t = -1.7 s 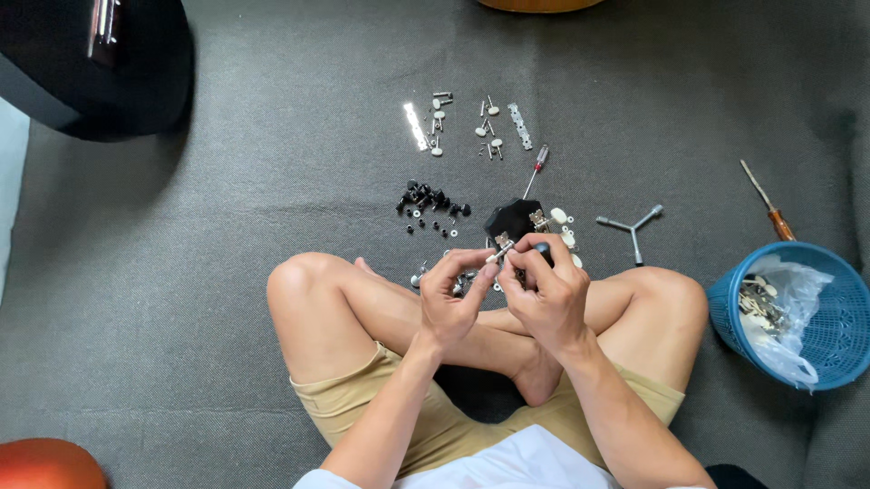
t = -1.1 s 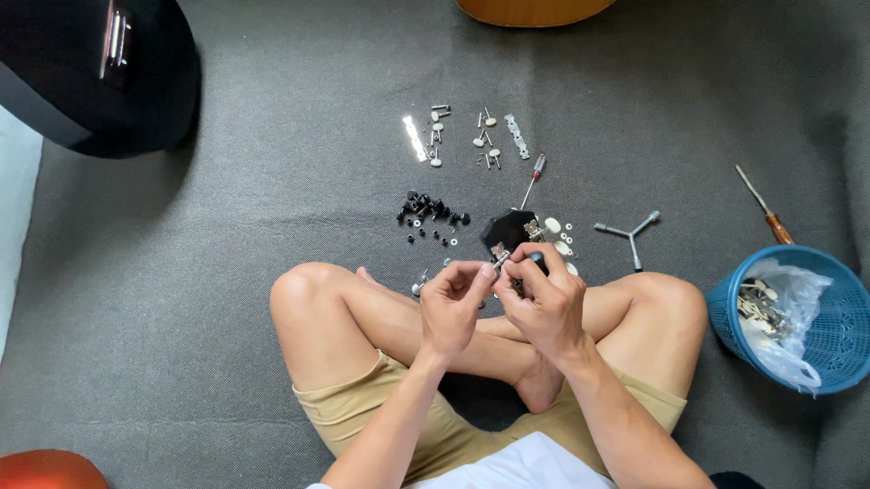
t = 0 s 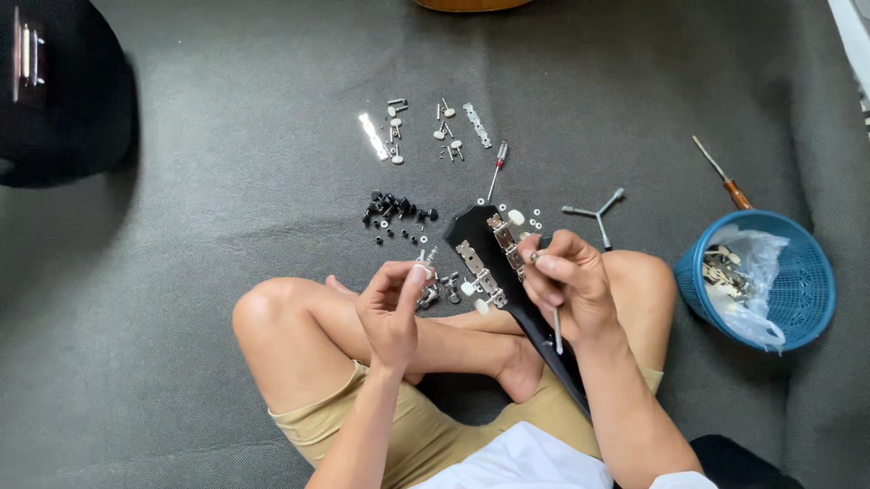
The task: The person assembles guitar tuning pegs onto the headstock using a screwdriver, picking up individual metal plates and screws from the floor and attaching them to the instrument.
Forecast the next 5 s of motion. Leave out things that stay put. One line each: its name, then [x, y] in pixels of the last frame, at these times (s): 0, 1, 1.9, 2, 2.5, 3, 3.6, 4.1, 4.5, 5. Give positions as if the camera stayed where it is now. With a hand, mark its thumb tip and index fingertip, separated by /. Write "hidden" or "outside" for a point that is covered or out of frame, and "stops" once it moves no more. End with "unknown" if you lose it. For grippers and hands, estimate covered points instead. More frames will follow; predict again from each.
black guitar: [496, 261] [539, 226] [529, 231] [523, 243] [516, 253] [513, 257] [551, 222] [525, 266] [509, 270] [493, 264]
black-handled screwdriver: [553, 300] [563, 159] [583, 162] hidden hidden hidden [593, 145] [612, 173] [601, 258] [560, 311]
tuning peg with white knob: [426, 264] [506, 190] [556, 159] [562, 167] [556, 162] stops
small metal tuner post: [420, 255] hidden [542, 148] [535, 151] [540, 156] [547, 156] stops
left hand: [420, 269]/[427, 269] [510, 185]/[508, 188] [551, 154]/[552, 149] [543, 160]/[546, 153] [545, 162]/[535, 151] [548, 163]/[544, 161] [470, 195]/[485, 207] [502, 287]/[485, 266] [503, 289]/[492, 272] [502, 290]/[492, 271]
right hand: [539, 263]/[545, 262] [553, 156]/[554, 157] [562, 157]/[559, 158] [569, 166]/[569, 168] [565, 164]/[564, 160] [564, 161]/[558, 157] [587, 141]/[588, 138] [617, 142]/[606, 142] [616, 266]/[611, 245] [571, 329]/[577, 308]

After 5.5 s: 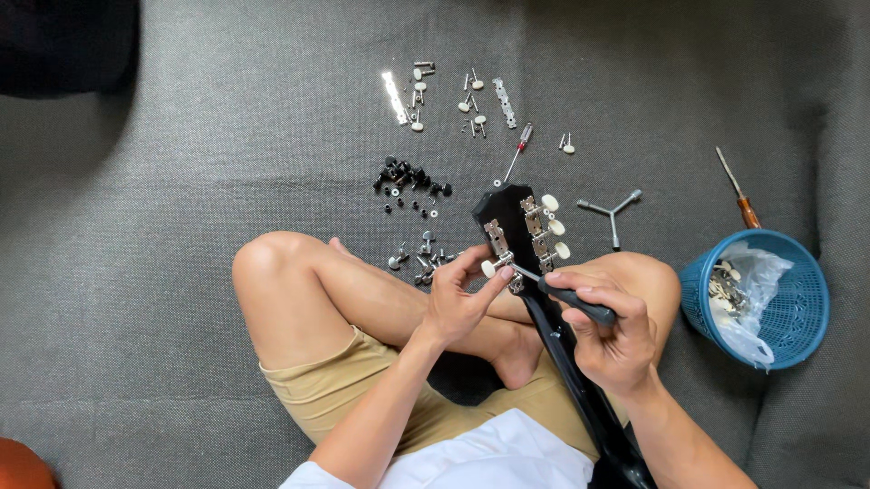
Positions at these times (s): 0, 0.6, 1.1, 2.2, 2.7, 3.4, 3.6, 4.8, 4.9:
black-handled screwdriver: [570, 297] [561, 300] [549, 303] [513, 275] [508, 277] [540, 294] [541, 296] [532, 289] [531, 288]
right hand: [569, 311]/[581, 293] [556, 314]/[569, 297] [544, 312]/[540, 289] [592, 283]/[561, 324] [559, 291]/[555, 332] [529, 287]/[551, 290] [536, 290]/[546, 291] [547, 296]/[550, 295] [545, 299]/[545, 292]

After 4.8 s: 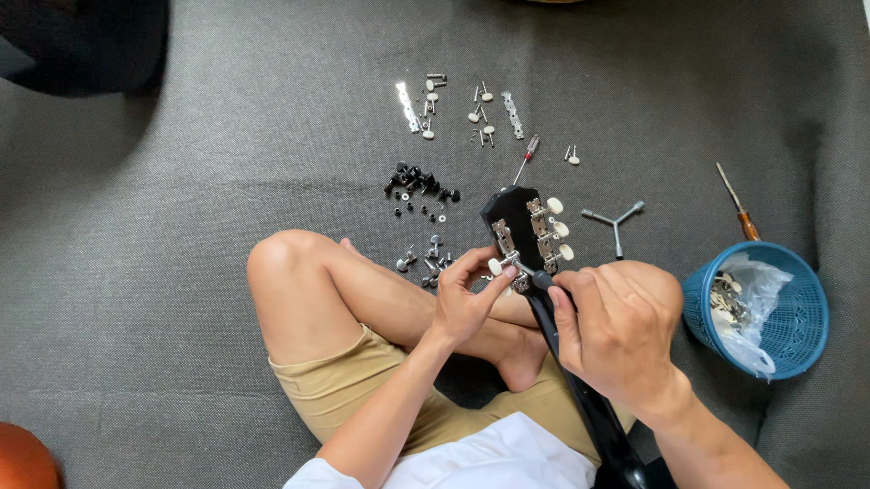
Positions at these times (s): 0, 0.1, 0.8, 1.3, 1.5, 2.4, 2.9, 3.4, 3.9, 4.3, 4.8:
black-handled screwdriver: [544, 281] [543, 281] [547, 282] [546, 284] [548, 283] [549, 279] [548, 285] [555, 285] [558, 286] [559, 289] [567, 293]
right hand: [558, 287]/[561, 288] [556, 291]/[556, 284] [555, 286]/[560, 262] [554, 297]/[550, 269] [550, 296]/[555, 265] [562, 283]/[560, 258] [556, 304]/[550, 265] [563, 291]/[567, 256] [558, 297]/[573, 283] [556, 304]/[586, 304] [562, 314]/[585, 306]

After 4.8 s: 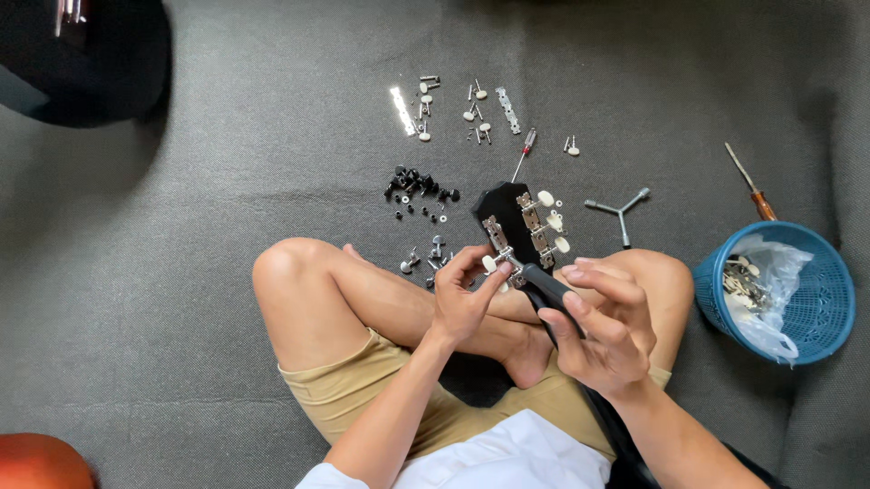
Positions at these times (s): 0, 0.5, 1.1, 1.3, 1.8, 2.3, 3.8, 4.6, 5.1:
black guitar: [518, 236] [515, 236] [544, 206] [545, 204] [533, 216] stops
black-handled screwdriver: [548, 287] [538, 290] [583, 253] [584, 247] [561, 260] [557, 260] [559, 260] [554, 260] [563, 259]
left hand: [508, 266]/[500, 255] [504, 265]/[496, 254] [528, 234]/[521, 223] [529, 230]/[522, 222] [521, 243]/[513, 236] stops
right hand: [544, 308]/[565, 299] [544, 306]/[550, 306] [585, 269]/[612, 262] [585, 260]/[601, 258] [565, 283]/[583, 282] [572, 284]/[581, 281] [584, 281]/[588, 278] [575, 290]/[578, 285] [566, 271]/[582, 277]

